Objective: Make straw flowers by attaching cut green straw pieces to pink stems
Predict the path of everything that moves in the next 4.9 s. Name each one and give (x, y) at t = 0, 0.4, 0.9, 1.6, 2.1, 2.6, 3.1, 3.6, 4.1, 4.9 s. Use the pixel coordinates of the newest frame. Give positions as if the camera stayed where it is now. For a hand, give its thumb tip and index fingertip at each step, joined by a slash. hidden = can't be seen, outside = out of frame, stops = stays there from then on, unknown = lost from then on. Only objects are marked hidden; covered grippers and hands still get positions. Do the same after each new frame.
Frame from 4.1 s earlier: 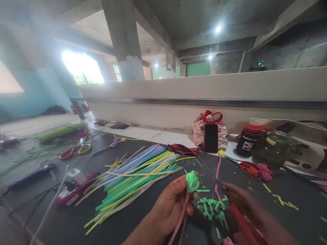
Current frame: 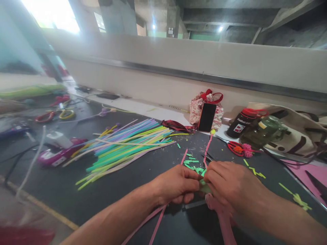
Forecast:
green flower with pink stem: (204, 186) (204, 185) (206, 185) (206, 175) (203, 163) (205, 165) (205, 174) (205, 180) (206, 186) (207, 174)
left hand: (205, 189)/(207, 196) (208, 191)/(212, 188) (209, 191)/(214, 186) (205, 182)/(207, 178) (199, 169)/(194, 171) (201, 172)/(195, 172) (202, 180)/(199, 176) (205, 185)/(203, 181) (209, 194)/(205, 185) (207, 179)/(203, 179)
right hand: (210, 188)/(213, 191) (211, 180)/(210, 188) (215, 182)/(206, 179) (209, 181)/(205, 177) (216, 176)/(210, 161) (207, 172)/(202, 161) (209, 180)/(203, 174) (217, 182)/(208, 183) (214, 180)/(208, 186) (208, 181)/(207, 174)

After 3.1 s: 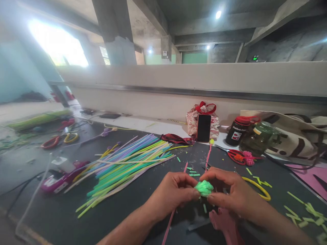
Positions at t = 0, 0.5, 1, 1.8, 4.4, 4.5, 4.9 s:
green flower with pink stem: (204, 189) (204, 195) (206, 202) (205, 189) (180, 160) (179, 158) (179, 161)
red-handled scissors: (235, 192) (235, 192) hidden hidden hidden (213, 186) (207, 188)
left hand: (201, 195)/(199, 191) (205, 200)/(203, 196) (209, 210)/(205, 200) (204, 193)/(202, 194) (181, 164)/(182, 154) (181, 164)/(184, 157) (183, 169)/(185, 159)
right hand: (208, 195)/(202, 188) (215, 196)/(206, 198) (213, 194)/(208, 201) (206, 195)/(204, 188) unknown

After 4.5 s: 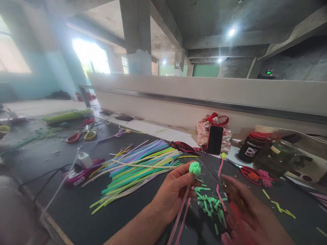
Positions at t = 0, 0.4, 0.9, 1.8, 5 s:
green flower with pink stem: (195, 169) (195, 172) (201, 179) (200, 176) (234, 159)
red-handled scissors: (230, 204) (222, 205) (224, 209) (237, 200) (305, 224)
left hand: (197, 175)/(199, 168) (200, 180)/(200, 171) (205, 186)/(206, 176) (202, 184)/(203, 174) (233, 155)/(229, 155)
right hand: (226, 211)/(222, 180) (222, 211)/(220, 180) (221, 213)/(218, 184) (230, 202)/(223, 177) (305, 227)/(287, 205)

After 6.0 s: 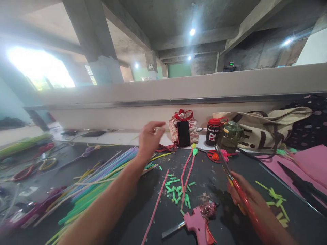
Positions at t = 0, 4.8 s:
red-handled scissors: (238, 189) (223, 201)
left hand: (164, 129)/(165, 124) (160, 194)/(162, 192)
right hand: (231, 187)/(227, 174) (219, 182)/(215, 176)

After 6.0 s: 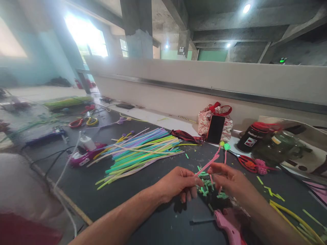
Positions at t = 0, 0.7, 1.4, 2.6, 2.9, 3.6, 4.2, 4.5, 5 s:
single pink stem: (197, 175) (195, 178) (188, 166) (172, 179) (170, 179) (164, 181) (160, 182) (168, 181) (168, 184)
left hand: (203, 182)/(203, 190) (198, 180)/(197, 190) (190, 169)/(193, 176) (202, 175)/(202, 171) (205, 172)/(203, 176) (199, 173)/(202, 176) (194, 172)/(196, 174) (196, 173)/(197, 175) (203, 176)/(201, 180)
right hand: (211, 174)/(207, 166) (220, 170)/(225, 182) (192, 158)/(194, 160) (212, 173)/(211, 175) (213, 171)/(212, 173) (210, 171)/(207, 174) (215, 176)/(214, 180) (214, 172)/(212, 174) (207, 173)/(204, 175)

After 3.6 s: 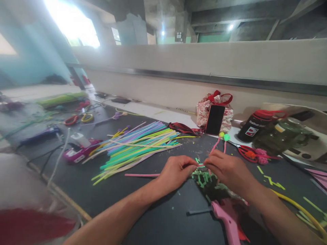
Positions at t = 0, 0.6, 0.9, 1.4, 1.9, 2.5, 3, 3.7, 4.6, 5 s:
single pink stem: (159, 176) (155, 177) (164, 175) (164, 179) (160, 178) (160, 180) (159, 180) (159, 181) (193, 171) (177, 182)
left hand: (196, 167)/(199, 169) (190, 166)/(193, 167) (193, 167)/(194, 168) (199, 170)/(198, 173) (197, 171)/(197, 172) (200, 169)/(197, 171) (199, 167)/(197, 170) (198, 168)/(197, 172) (200, 173)/(197, 174) (198, 172)/(196, 175)
right hand: (207, 164)/(205, 167) (213, 168)/(212, 172) (212, 164)/(210, 167) (204, 166)/(201, 168) (202, 166)/(201, 171) (201, 164)/(201, 170) (197, 164)/(197, 165) (198, 163)/(196, 164) (201, 170)/(197, 172) (201, 171)/(196, 173)

